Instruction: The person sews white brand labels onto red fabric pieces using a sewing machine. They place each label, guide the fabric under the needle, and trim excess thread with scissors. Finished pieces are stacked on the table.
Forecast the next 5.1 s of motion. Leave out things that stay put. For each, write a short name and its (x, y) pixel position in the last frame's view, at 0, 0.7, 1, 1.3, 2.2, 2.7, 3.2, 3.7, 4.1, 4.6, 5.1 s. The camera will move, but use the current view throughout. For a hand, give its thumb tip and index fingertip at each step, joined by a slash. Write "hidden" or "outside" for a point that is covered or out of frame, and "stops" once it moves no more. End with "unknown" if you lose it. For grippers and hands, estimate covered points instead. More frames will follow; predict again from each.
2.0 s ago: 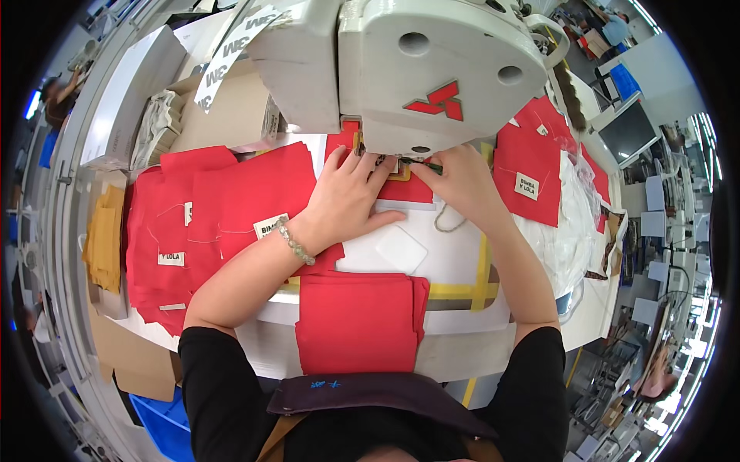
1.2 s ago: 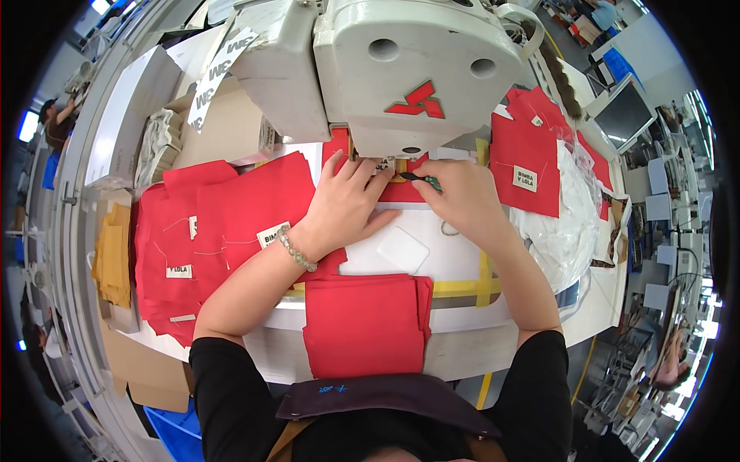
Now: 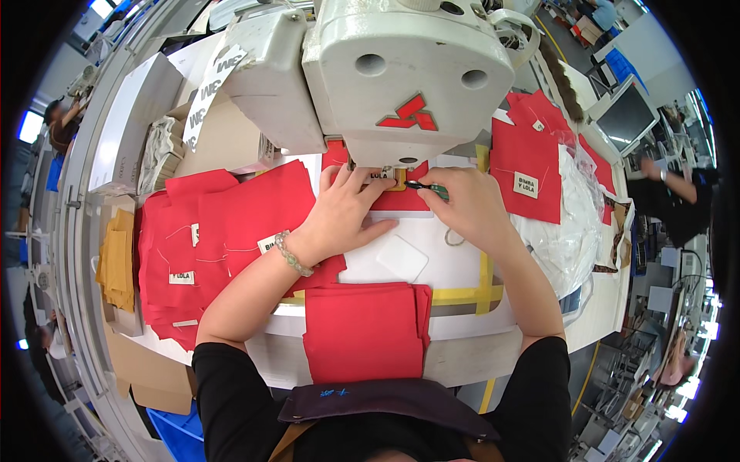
green and black thread snips: (432, 188) (458, 222) (458, 222) (458, 222) (458, 222) (464, 224) (453, 204) (422, 177) (467, 181) (456, 166) (430, 172)
red fabric piece with brand label: (395, 198) (386, 198) (382, 202) (381, 205) (390, 204) (397, 201) stops
left hand: (390, 222)/(389, 185) (353, 204)/(363, 184) (352, 208)/(369, 186) (357, 212)/(378, 188) (363, 207)/(392, 186) (370, 199)/(376, 183) (375, 197)/(390, 182) stops
right hand: (425, 193)/(429, 185) (435, 215)/(434, 199) (426, 217)/(417, 202) (426, 221)/(416, 200) (429, 207)/(417, 191) (476, 243)/(485, 219) (473, 226)/(477, 214) (435, 190)/(455, 187) (483, 197)/(485, 181) (456, 177)/(464, 159) (445, 183)/(454, 166)

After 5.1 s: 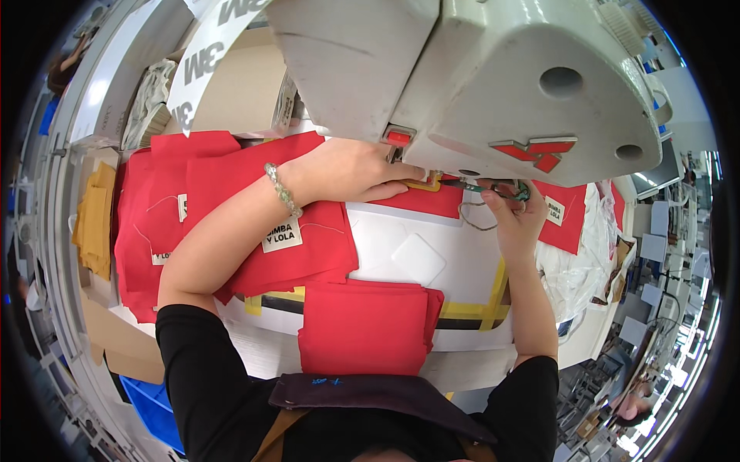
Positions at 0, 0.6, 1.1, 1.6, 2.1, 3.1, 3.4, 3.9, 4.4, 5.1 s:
green and black thread snips: (486, 188) (471, 186) (469, 182) (473, 181) (476, 182) (474, 180) (477, 183) (477, 182) (469, 246) (469, 246)
right hand: (480, 191)/(490, 174) (460, 190)/(467, 177) (470, 181)/(473, 171) (464, 181)/(468, 171) (467, 182)/(468, 171) (464, 181)/(468, 164) (463, 183)/(468, 165) (469, 181)/(474, 169) (485, 230)/(489, 205) (456, 203)/(449, 200)

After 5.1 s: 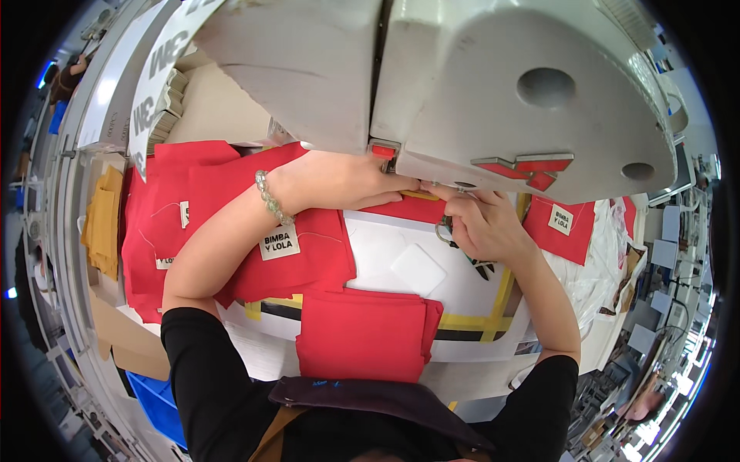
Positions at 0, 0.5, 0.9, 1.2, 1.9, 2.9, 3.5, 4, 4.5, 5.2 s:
red fabric piece with brand label: (416, 208) (407, 206) (388, 199) (388, 200) (401, 206) stops
left hand: (399, 197)/(423, 183) (382, 199)/(392, 180) (347, 180)/(349, 167) (349, 177)/(352, 170) (379, 194)/(393, 183) (383, 196)/(408, 182) (374, 202)/(390, 186) (392, 198)/(409, 187) (391, 195)/(406, 184) (395, 195)/(413, 180)

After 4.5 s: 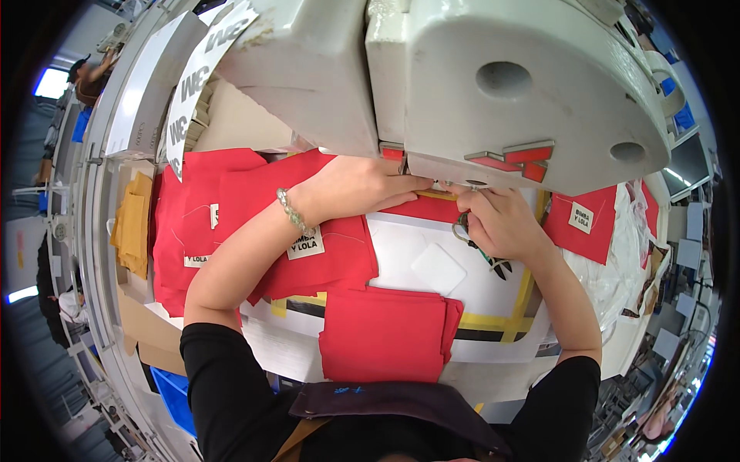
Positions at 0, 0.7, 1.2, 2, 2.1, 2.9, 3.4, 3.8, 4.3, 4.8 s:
red fabric piece with brand label: (425, 207) (424, 207) (421, 208) (425, 187) (425, 187) (447, 205) (447, 205) (450, 202) (443, 201) (379, 233)
left hand: (411, 197)/(425, 186) (414, 196)/(431, 182) (411, 196)/(430, 186) (390, 180)/(391, 175) (385, 183)/(386, 175) (384, 215)/(403, 202) (411, 220)/(413, 200) (396, 205)/(409, 194) (377, 227)/(395, 215) (318, 294)/(328, 284)
right hand: (475, 215)/(465, 207) (471, 217)/(460, 209) (466, 220)/(455, 210) (466, 212)/(471, 203) (467, 211)/(475, 202) (500, 223)/(503, 211) (501, 208)/(505, 202) (503, 207)/(507, 200) (492, 224)/(497, 212) (442, 297)/(443, 276)

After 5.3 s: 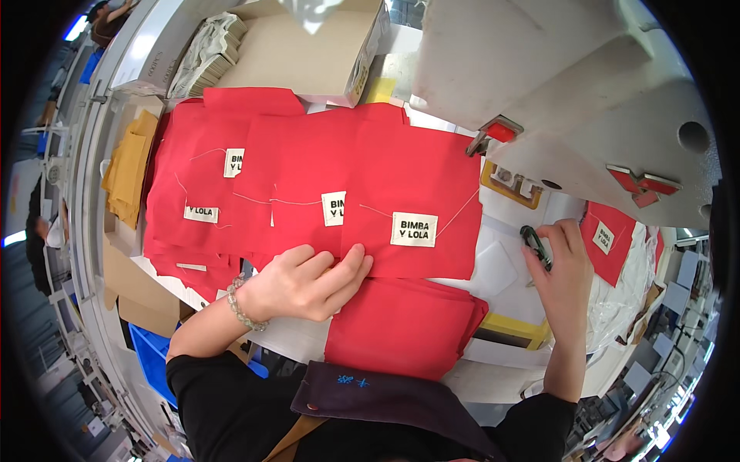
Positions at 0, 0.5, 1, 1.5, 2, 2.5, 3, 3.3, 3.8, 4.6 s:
green and black thread snips: (536, 247) (564, 288) (566, 323) (503, 232) (479, 199) (562, 296) (558, 289) hidden hidden hidden
red fabric piece with brand label: (413, 206) (414, 205) (414, 206) (360, 207) (336, 200) (313, 187) stops
thin white backing sheet: (495, 268) (495, 268) (495, 268) (495, 268) (495, 268) (495, 268) (480, 244) (485, 249) (489, 243) (494, 263)
left hand: (334, 268)/(358, 255) (337, 267)/(368, 251) (340, 260)/(367, 257) (311, 274)/(326, 272) (283, 263)/(299, 263) (296, 223)/(316, 204) (448, 245)/(459, 232) (459, 245)/(470, 240) (477, 251)/(497, 231) (468, 255)/(496, 225)
right hand: (529, 253)/(543, 235) (550, 321)/(566, 311) (560, 331)/(572, 298) (501, 248)/(502, 204) (492, 223)/(483, 188) (548, 303)/(564, 277) (525, 303)/(541, 283) (504, 288)/(516, 258) (492, 256)/(490, 231) (519, 255)/(504, 254)

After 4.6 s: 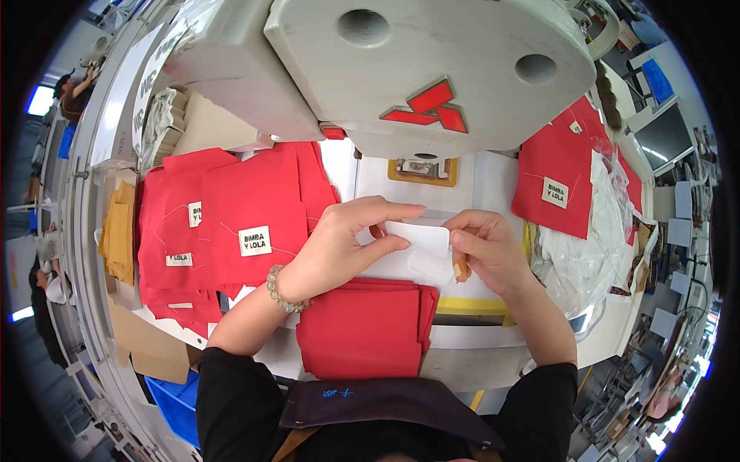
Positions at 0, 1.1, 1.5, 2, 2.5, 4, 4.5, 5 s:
thin white backing sheet: (420, 247) (423, 253) (424, 244) (428, 197) (424, 194) (415, 183) stops
plain red fabric piece: (362, 329) (362, 329) (362, 329) (362, 329) (362, 329) (366, 334) (366, 332) (410, 316)
left hand: (400, 247)/(418, 212) (404, 258)/(427, 224) (394, 244)/(407, 234) (405, 236)/(424, 219) (394, 235)/(414, 189) (372, 323)/(379, 311) (374, 314)/(377, 309) (406, 335)/(417, 334)
right hand: (451, 234)/(440, 237) (444, 241)/(447, 245) (455, 249)/(462, 236) (458, 209)/(449, 201) (451, 219)/(444, 190) (460, 304)/(454, 284) (434, 348)/(429, 336) (436, 354)/(417, 349)

